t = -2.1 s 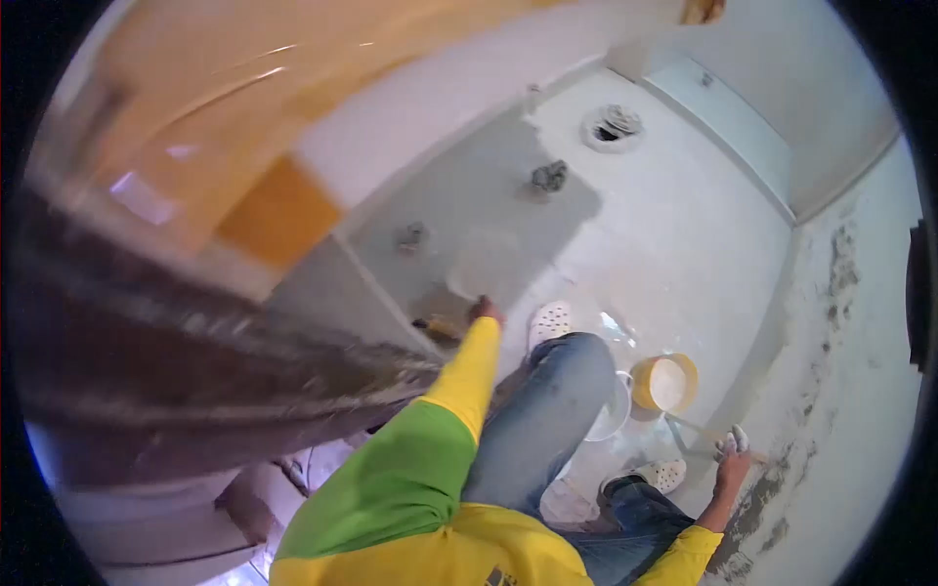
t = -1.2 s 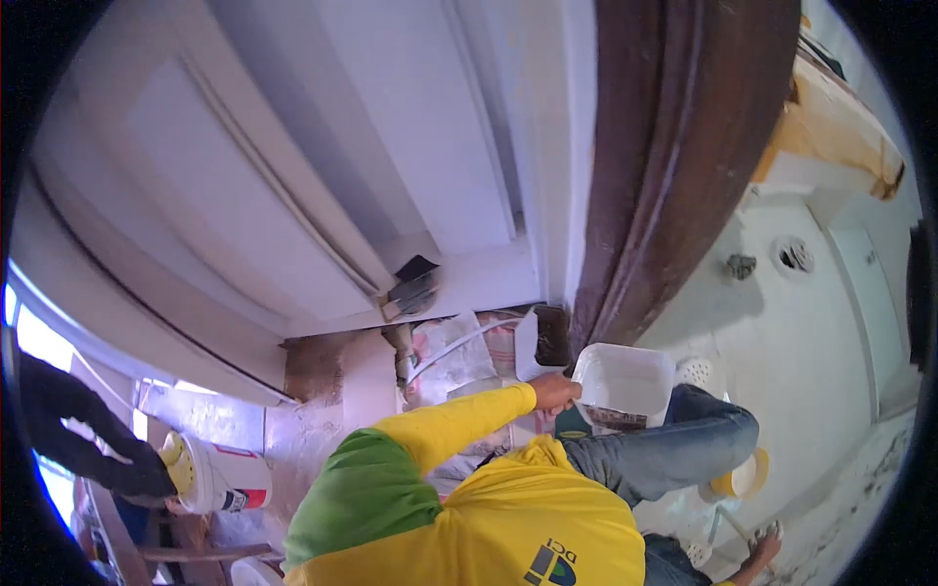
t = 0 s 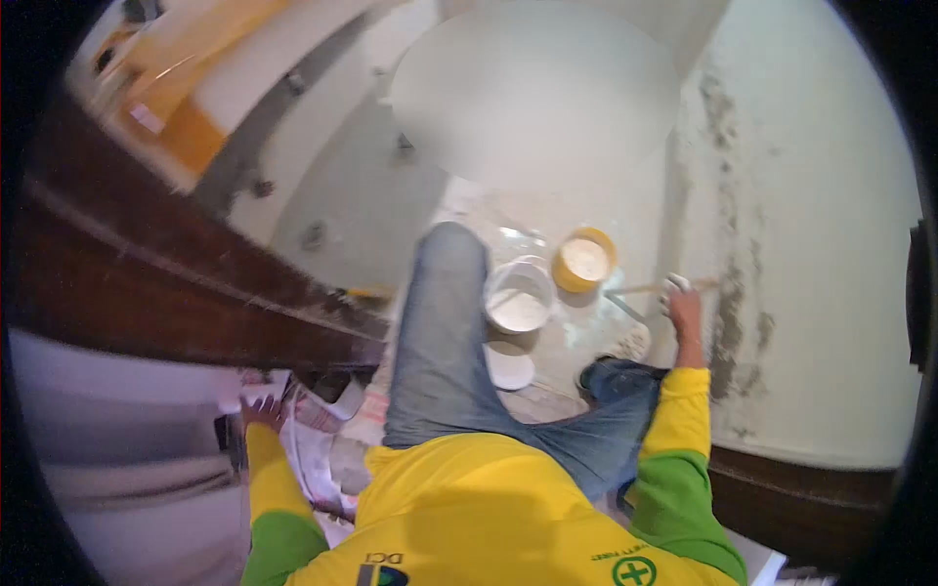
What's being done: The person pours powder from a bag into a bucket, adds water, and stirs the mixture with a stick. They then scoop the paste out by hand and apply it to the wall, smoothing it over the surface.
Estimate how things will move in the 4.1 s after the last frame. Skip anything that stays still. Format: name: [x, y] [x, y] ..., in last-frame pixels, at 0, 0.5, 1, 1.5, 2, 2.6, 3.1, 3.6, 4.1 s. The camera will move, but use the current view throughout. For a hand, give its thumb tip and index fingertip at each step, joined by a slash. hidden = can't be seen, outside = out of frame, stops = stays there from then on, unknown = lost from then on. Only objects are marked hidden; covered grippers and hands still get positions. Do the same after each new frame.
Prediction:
wooden stirring stick: [663, 287] [664, 283] [662, 281] [680, 232] [616, 252] [616, 254] [616, 242] [601, 235] [605, 241]
left hand: [279, 402]/[272, 397] [428, 279]/[439, 280] [580, 137]/[580, 156] [560, 141]/[556, 157] [568, 139]/[562, 152] [561, 125]/[560, 141] [553, 116]/[554, 133] stops
right hand: [669, 287]/[667, 277] [668, 272]/[666, 285] [673, 268]/[665, 279] [693, 226]/[686, 231] [609, 246]/[611, 253] [605, 250]/[605, 251] [603, 240]/[604, 242] [595, 232]/[596, 232] [596, 237]/[597, 239]

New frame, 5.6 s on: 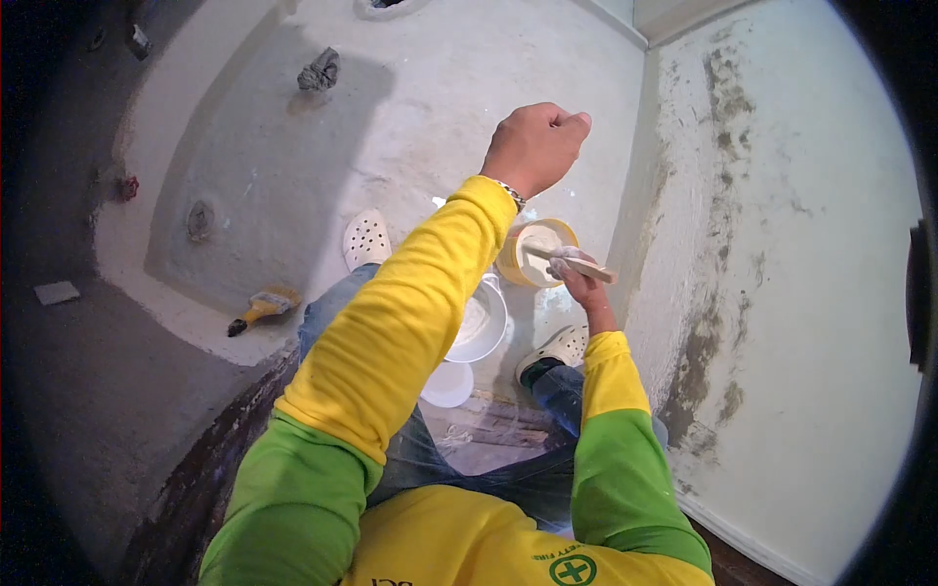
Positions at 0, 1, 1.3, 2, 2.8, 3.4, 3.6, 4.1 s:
wooden stirring stick: [567, 262] [593, 243] [589, 275] [570, 258] [584, 265] stops
right hand: [561, 262]/[558, 257] [588, 247]/[586, 241] [581, 268]/[579, 266] [565, 258]/[563, 252] [573, 264]/[569, 260] stops

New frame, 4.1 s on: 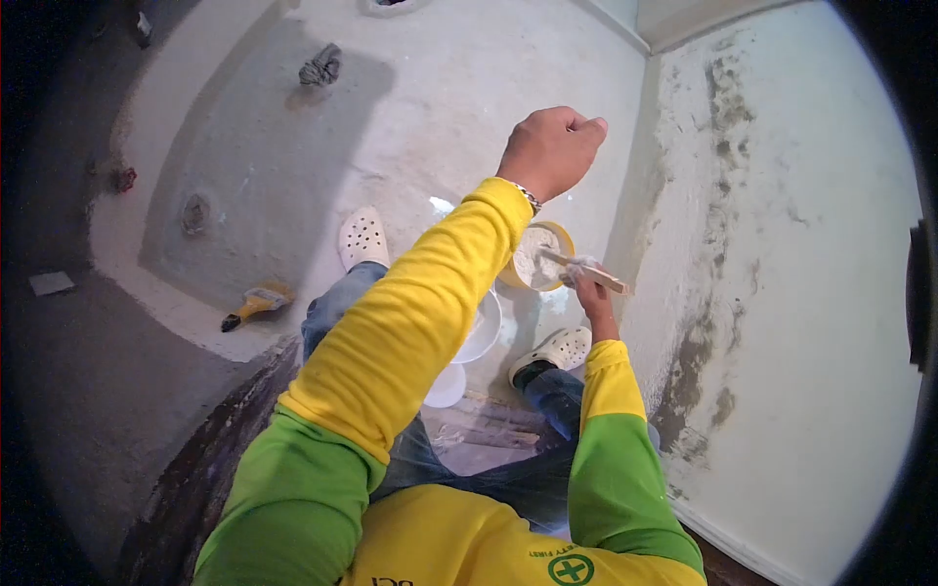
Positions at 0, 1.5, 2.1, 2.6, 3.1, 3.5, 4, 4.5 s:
wooden stirring stick: [583, 271] [599, 259] [598, 253] [582, 255] [568, 267] [572, 271] [587, 259] [571, 273]
right hand: [573, 269]/[571, 264] [596, 258]/[592, 254] [589, 250]/[585, 246] [573, 256]/[569, 251] [563, 265]/[560, 260] [562, 272]/[559, 263] [573, 262]/[570, 259] [562, 267]/[560, 263]

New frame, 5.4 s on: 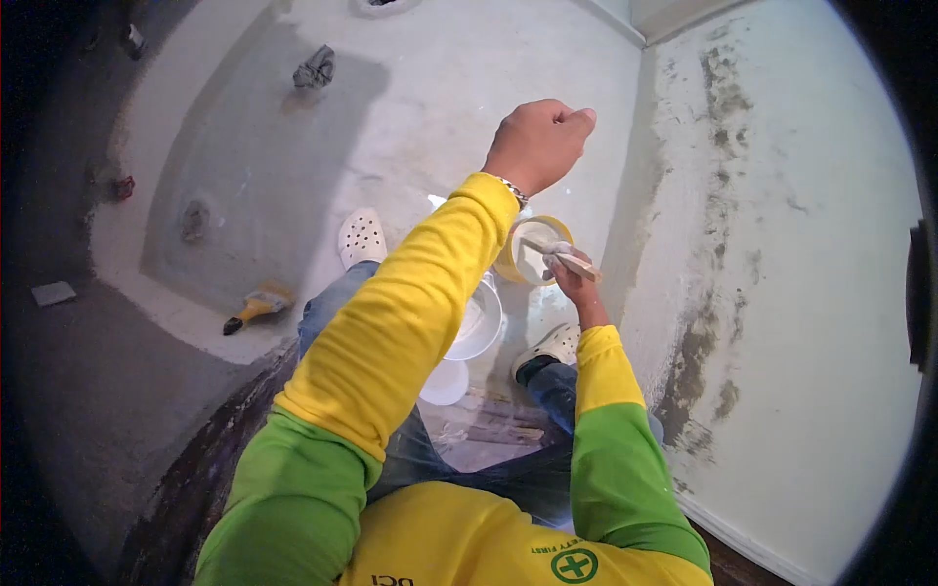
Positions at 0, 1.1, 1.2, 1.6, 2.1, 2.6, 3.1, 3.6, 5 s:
wooden stirring stick: [558, 258] [592, 244] [590, 233] [587, 253] [567, 250] [581, 262] [562, 253] [581, 257] [585, 262]
left hand: [588, 116]/[575, 140] [580, 109]/[568, 135] [579, 109]/[569, 136] [580, 110]/[569, 138] [586, 114]/[575, 139] [581, 111]/[571, 138] [601, 116]/[590, 134] [605, 119]/[592, 136] [607, 126]/[596, 141]
right hand: [559, 259]/[557, 252] [589, 241]/[587, 237] [578, 234]/[577, 230] [570, 251]/[567, 246] [559, 253]/[559, 247] [569, 260]/[568, 256] [552, 258]/[551, 254] [566, 264]/[566, 254] [569, 269]/[573, 258]

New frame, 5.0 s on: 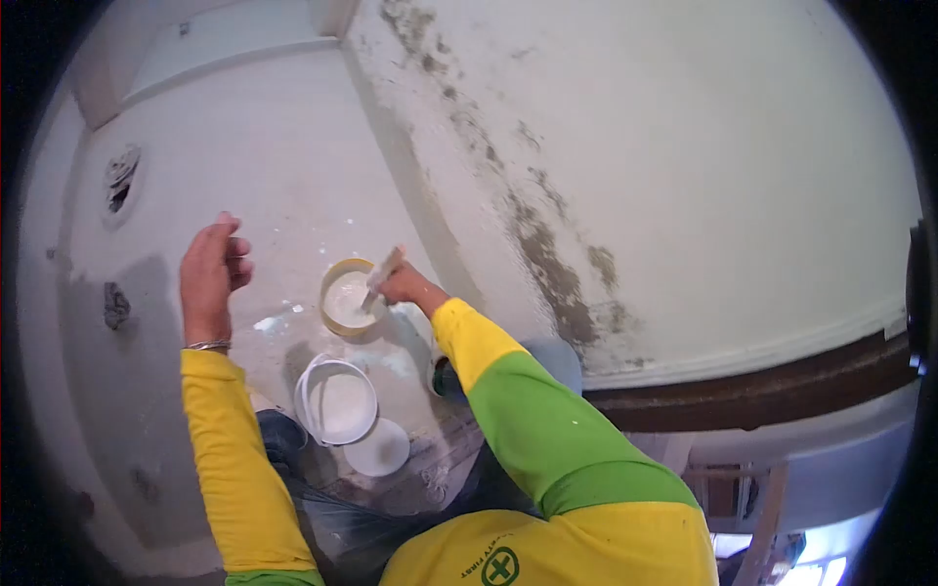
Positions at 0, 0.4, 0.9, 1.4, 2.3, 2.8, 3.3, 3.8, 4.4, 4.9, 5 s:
wooden stirring stick: [383, 275] [381, 270] [364, 282] [384, 274] [422, 262] [390, 276] [380, 292] [378, 270] [381, 292] [351, 260] [381, 264]
left hand: [226, 217]/[240, 226] [232, 217]/[248, 227] [233, 216]/[247, 228] [228, 218]/[242, 232] [216, 218]/[232, 231] [213, 220]/[233, 234] [217, 218]/[233, 230] [210, 218]/[231, 233] stops
right hand: [374, 293]/[371, 282] [373, 279]/[373, 276] [357, 287]/[352, 280] [373, 284]/[371, 282] [441, 254]/[437, 249] [377, 278]/[376, 275] [368, 299]/[364, 296] [364, 274]/[362, 269] [372, 300]/[372, 299] [354, 266]/[353, 264] [372, 273]/[372, 273]

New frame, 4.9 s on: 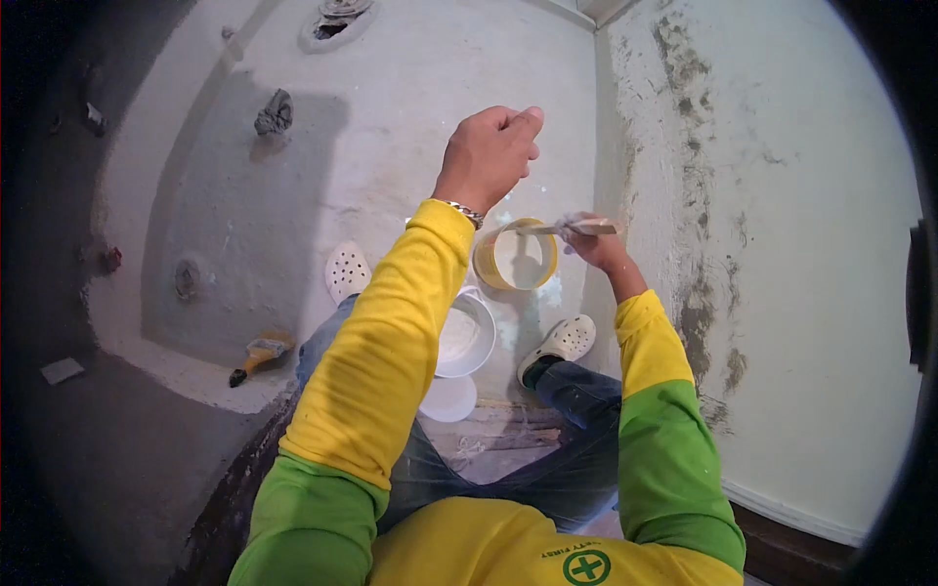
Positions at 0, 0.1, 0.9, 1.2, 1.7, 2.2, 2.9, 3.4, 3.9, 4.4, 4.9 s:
wooden stirring stick: [566, 230] [581, 250] [567, 256] [561, 263] [562, 266] [573, 291] [530, 285] [535, 277] [521, 280] [574, 246] [557, 275]
left hand: [536, 113]/[531, 141] [532, 110]/[528, 139] [537, 109]/[534, 138] [533, 108]/[529, 136] [582, 201]/[569, 176] [571, 313]/[577, 280] [517, 305]/[501, 267] [525, 259]/[510, 236] [484, 297]/[483, 273] [572, 204]/[560, 199] [566, 232]/[551, 247]
right hand: [566, 236]/[563, 234] [570, 252]/[568, 251] [551, 261]/[548, 260] [544, 267]/[540, 265] [554, 267]/[556, 259] [642, 289]/[646, 276] [748, 288]/[736, 281] [751, 283]/[737, 276] [759, 284]/[746, 275] [748, 283]/[738, 275] [751, 287]/[739, 284]

